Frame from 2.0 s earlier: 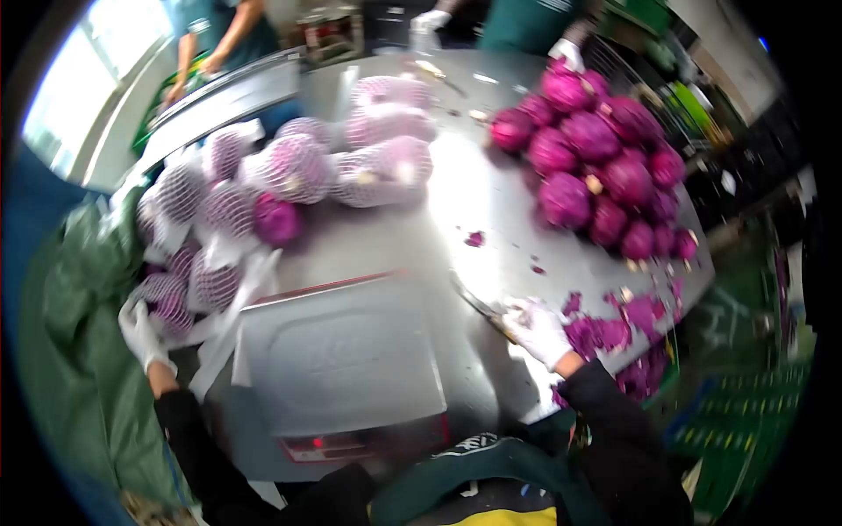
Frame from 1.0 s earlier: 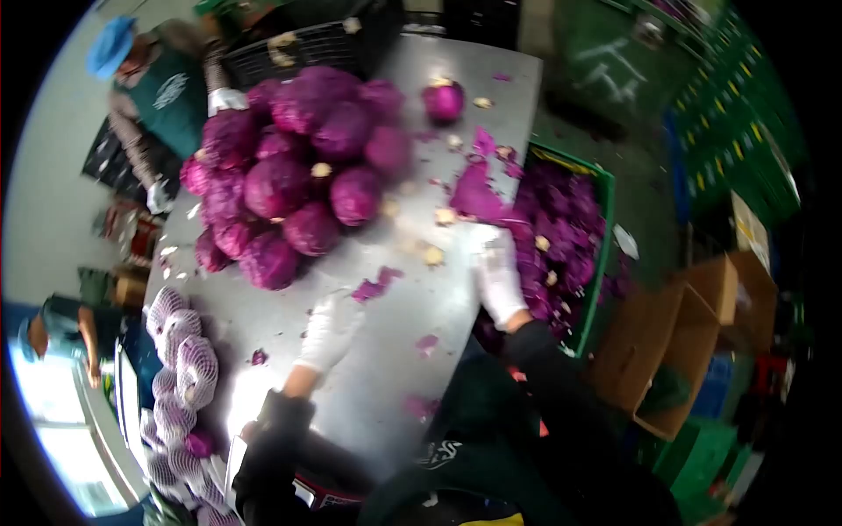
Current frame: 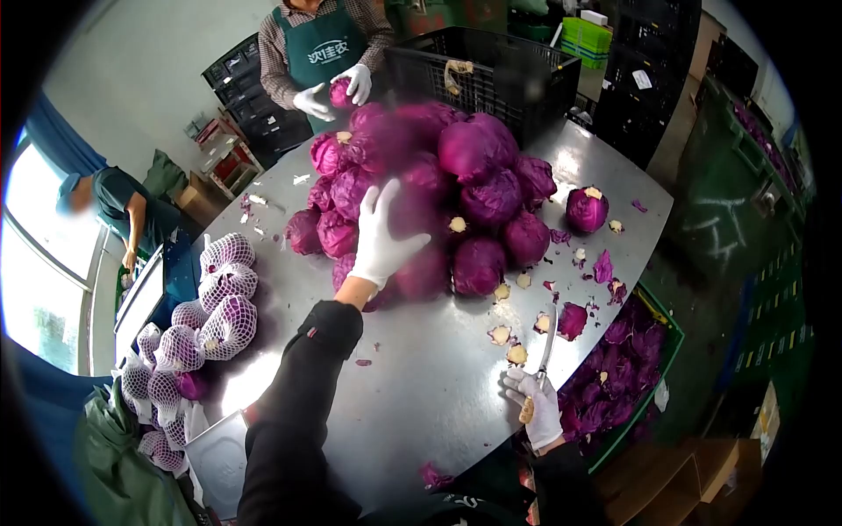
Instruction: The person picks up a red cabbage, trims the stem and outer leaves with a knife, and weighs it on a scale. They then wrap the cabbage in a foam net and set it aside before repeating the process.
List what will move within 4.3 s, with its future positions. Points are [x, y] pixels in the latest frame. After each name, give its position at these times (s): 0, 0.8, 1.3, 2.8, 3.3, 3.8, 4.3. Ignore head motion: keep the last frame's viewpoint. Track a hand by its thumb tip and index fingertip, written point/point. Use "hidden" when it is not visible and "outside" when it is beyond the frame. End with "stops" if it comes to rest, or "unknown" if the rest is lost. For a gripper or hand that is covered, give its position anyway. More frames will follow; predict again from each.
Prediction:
curved knife with wooden handle: [545, 358] [467, 421] [443, 458] [426, 463] [423, 459] [441, 442] hidden
red cabbage: [408, 217] [436, 408] [403, 437] [400, 446] [402, 446] [384, 452] [382, 461]
left hand: [422, 239]/[394, 184] [390, 470]/[360, 406] [349, 445]/[383, 439] [409, 475]/[383, 425] [408, 472]/[385, 420] [380, 475]/[408, 457] [380, 476]/[403, 453]
right hand: [525, 379]/[518, 373] [454, 429]/[439, 398] [418, 472]/[418, 445] [431, 476]/[436, 456] [430, 473]/[439, 449] [423, 464]/[424, 439] [371, 504]/[390, 440]

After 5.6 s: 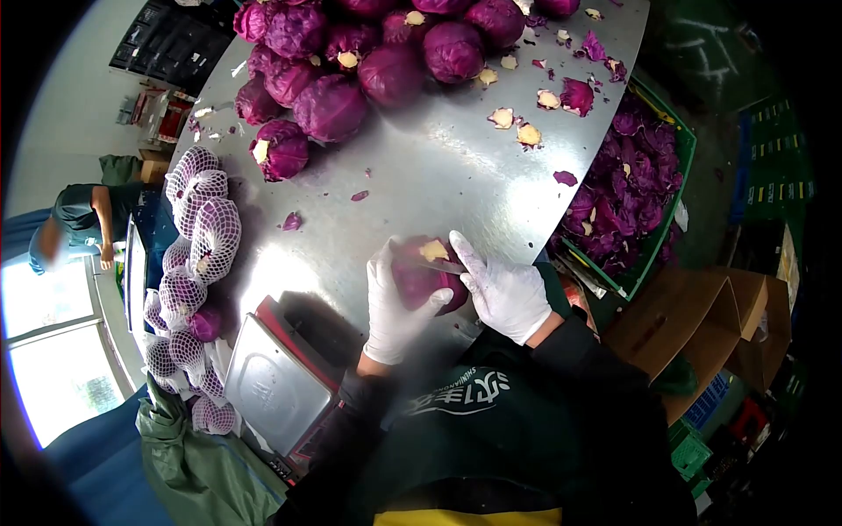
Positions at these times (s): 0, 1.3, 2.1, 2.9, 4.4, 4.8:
curved knife with wooden handle: [453, 268] hidden hidden hidden [452, 176] [326, 299]
red cabbage: [429, 275] [420, 301] [415, 318] [399, 346] [337, 354] [329, 388]
crumpled red cabbage leaf: hidden [464, 226] [379, 251] stops
red cabbage leaf: hidden hidden hidden [436, 220] [443, 176] [458, 155]
left hand: [446, 294]/[394, 241] [439, 335]/[387, 274] [425, 348]/[384, 287] [418, 368]/[373, 314] [306, 377]/[327, 315] [338, 347]/[359, 350]
right hand: [467, 280]/[461, 230] [485, 211]/[484, 212] [479, 213]/[488, 210] [443, 222]/[456, 221] [446, 199]/[449, 167] [343, 353]/[332, 328]

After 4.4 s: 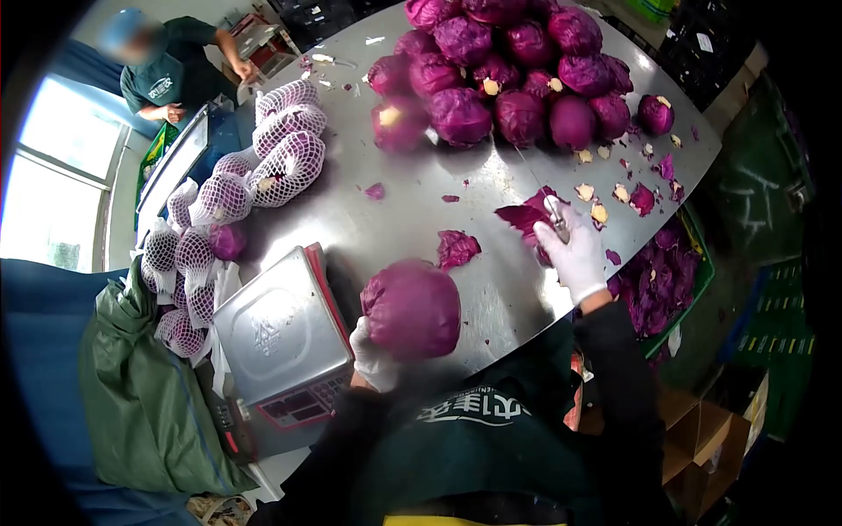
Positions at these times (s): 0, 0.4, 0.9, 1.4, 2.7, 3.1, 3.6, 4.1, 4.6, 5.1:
curved knife with wooden handle: [554, 213] [444, 253] [458, 257] [405, 296] [259, 269] [400, 291] [405, 299] [411, 307] [416, 315] [416, 315]
red cabbage: [410, 310] [398, 336] [371, 327] [370, 326] [211, 343] [211, 343] [211, 343] [211, 343] [211, 343] [222, 344]
white foam net: hidden hidden hidden hidden [227, 347] [141, 337] [331, 377] [341, 363] [251, 330] [234, 336]
red cabbage leaf: [524, 216] [548, 205] stops
left hand: [367, 321]/[400, 277] [406, 308]/[446, 310] [369, 322]/[403, 302] [328, 336]/[385, 315] [228, 354]/[222, 352] [142, 379]/[141, 367] [286, 343]/[270, 335] [263, 329]/[270, 324] [245, 365]/[236, 355] [211, 341]/[218, 320]
right hand: [543, 227]/[553, 206] [436, 305]/[430, 282] [447, 281]/[443, 258] [423, 296]/[406, 304] [289, 285]/[290, 268] [403, 260]/[403, 241] [293, 348]/[291, 332] [355, 324]/[346, 332] [254, 297]/[241, 279] [218, 291]/[214, 293]

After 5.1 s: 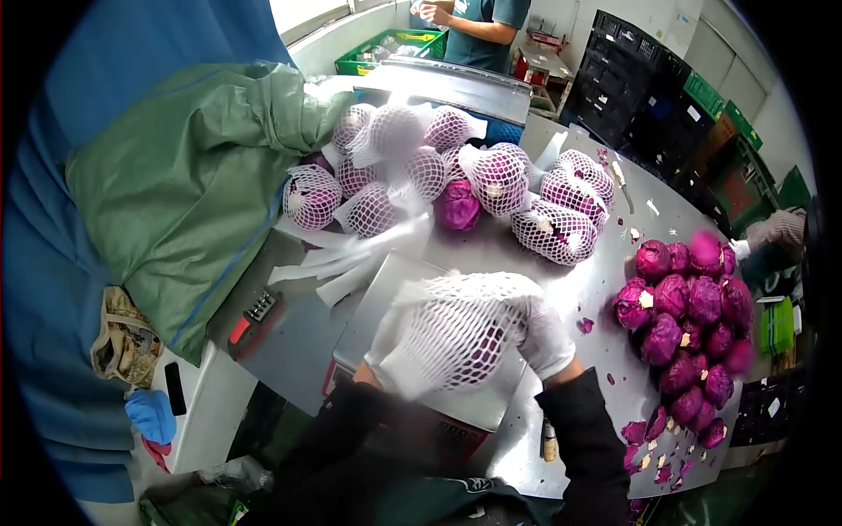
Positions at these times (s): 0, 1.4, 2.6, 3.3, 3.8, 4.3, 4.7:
curved knife with wooden handle: [549, 431] [555, 405] [653, 449] [627, 463] [615, 463] [580, 490] [616, 474]
red cabbage: [463, 342] [460, 150] hidden hidden hidden hidden hidden
red cabbage: [660, 339] [660, 339] [661, 375] [611, 441] [602, 453] [586, 462] [570, 445]
white foam net: [454, 331] [450, 147] hidden hidden hidden hidden hidden
left hand: [407, 294]/[438, 288] [411, 149]/[407, 149] [682, 385]/[684, 353] [642, 432]/[643, 402] [610, 452]/[622, 426] [603, 482]/[629, 424] [589, 430]/[587, 426]
right hand: [507, 295]/[490, 285] [550, 422]/[571, 406] [645, 448]/[647, 445] [645, 460]/[631, 442] [631, 462]/[608, 461] [594, 466]/[585, 471] [631, 475]/[610, 477]

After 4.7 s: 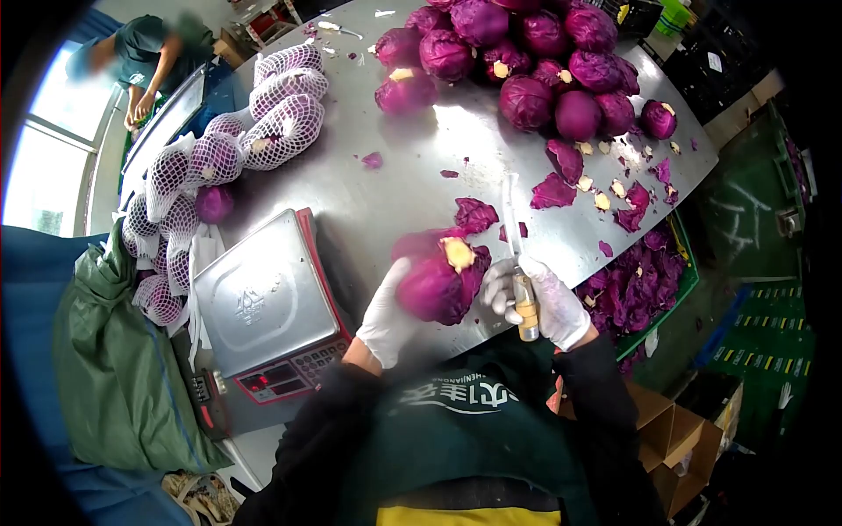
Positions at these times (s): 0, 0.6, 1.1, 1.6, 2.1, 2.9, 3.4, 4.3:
curved knife with wooden handle: [517, 263] [499, 249] [496, 266] [483, 303] [493, 292] [492, 211] stops
red cabbage: [439, 276] [438, 280] [445, 296] [456, 308] [459, 309] [350, 297] [235, 302] [240, 306]
left hand: [403, 258]/[427, 247] [407, 260]/[456, 263] [453, 300]/[428, 252] [469, 324]/[442, 265] [466, 325]/[446, 264] [295, 303]/[320, 263] [195, 335]/[235, 334] [50, 268]/[47, 258]
right hand: [523, 255]/[494, 280] [484, 271]/[485, 263] [481, 284]/[485, 274] [501, 311]/[502, 299] [506, 297]/[507, 284] [382, 332]/[364, 237] [199, 309]/[201, 269] [158, 235]/[154, 219]

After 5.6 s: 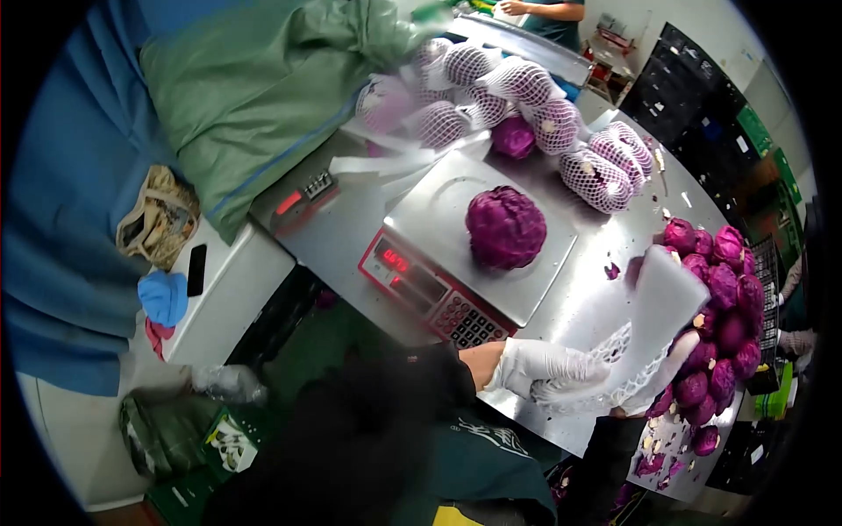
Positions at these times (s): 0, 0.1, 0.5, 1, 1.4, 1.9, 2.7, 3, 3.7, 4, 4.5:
red cabbage: [505, 229] [505, 229] [505, 229] [513, 234] [502, 248] [369, 118] [353, 139] [353, 139] [353, 139] hidden hidden
white foam net: [638, 342] [633, 352] [515, 280] [495, 244] [494, 250] [367, 121] [353, 140] [353, 140] [353, 140] hidden hidden
left hand: [593, 343]/[597, 364] [586, 348]/[591, 355] [461, 271]/[460, 264] [452, 186]/[488, 193] [474, 236]/[487, 230] [336, 119]/[357, 110] [338, 174]/[331, 175] [313, 183]/[313, 179] [633, 177]/[639, 136] [736, 304]/[763, 276] [746, 317]/[775, 318]
right hand: [612, 334]/[610, 306] [610, 339]/[607, 311] [563, 267]/[580, 241] [539, 223]/[539, 218] [533, 203]/[517, 196] [526, 205]/[518, 204] [565, 230]/[557, 228] [600, 281]/[591, 277] [606, 413]/[626, 409] [613, 410]/[624, 410] [616, 406]/[626, 408]

